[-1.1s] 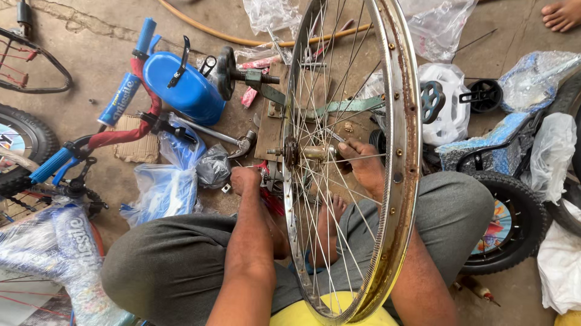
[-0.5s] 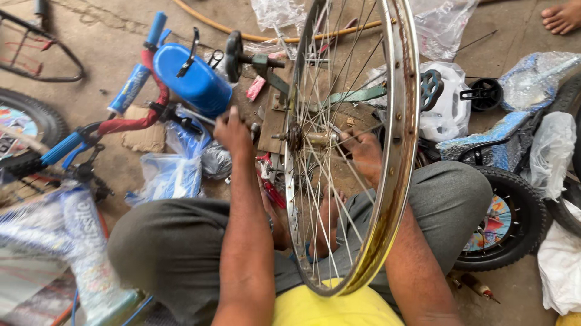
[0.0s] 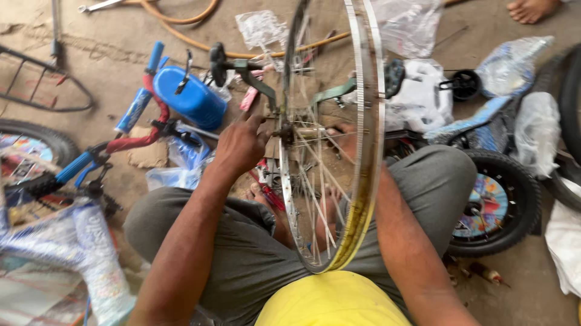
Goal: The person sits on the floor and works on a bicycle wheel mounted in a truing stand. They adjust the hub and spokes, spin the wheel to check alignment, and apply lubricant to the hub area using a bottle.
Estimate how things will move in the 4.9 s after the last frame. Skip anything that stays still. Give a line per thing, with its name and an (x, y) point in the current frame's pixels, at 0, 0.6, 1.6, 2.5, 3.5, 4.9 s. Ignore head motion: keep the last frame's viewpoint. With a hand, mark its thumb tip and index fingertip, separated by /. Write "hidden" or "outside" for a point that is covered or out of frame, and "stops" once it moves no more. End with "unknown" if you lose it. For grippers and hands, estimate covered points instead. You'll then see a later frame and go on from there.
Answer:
rusty spoked bicycle wheel without tire: (329, 132) (310, 128) (315, 127) (319, 123) (320, 126) (323, 125)
left hand: (266, 133)/(264, 120) (259, 135)/(261, 130) (254, 133)/(259, 125) (268, 116)/(264, 132) (268, 118)/(263, 127) (268, 119)/(265, 135)
right hand: (327, 131)/(327, 134) (325, 132)/(323, 131) (325, 117)/(323, 121) (327, 113)/(327, 122) (329, 113)/(327, 121) (322, 116)/(325, 121)

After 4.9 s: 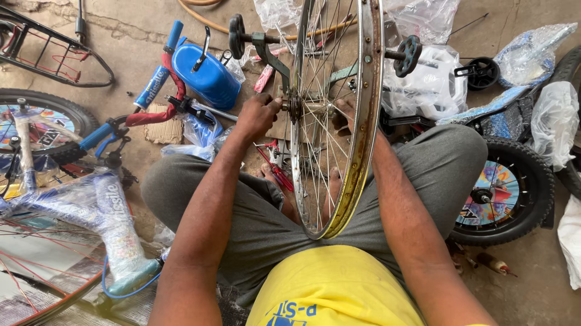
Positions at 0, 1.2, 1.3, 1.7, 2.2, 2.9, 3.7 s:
rusty spoked bicycle wheel without tire: (334, 107) (339, 107) (343, 108) (350, 106) (345, 105) (336, 85) (339, 5)
left hand: (280, 98)/(276, 114) (287, 106)/(283, 105) (289, 105)/(284, 108) (290, 102)/(285, 108) (287, 103)/(282, 107) (367, 166)/(343, 113) (352, 33)/outside
right hand: (334, 97)/(336, 105) (341, 99)/(344, 109) (343, 104)/(341, 112) (341, 102)/(342, 109) (396, 90)/(386, 80) (344, 62)/(334, 54) (388, 20)/(380, 15)

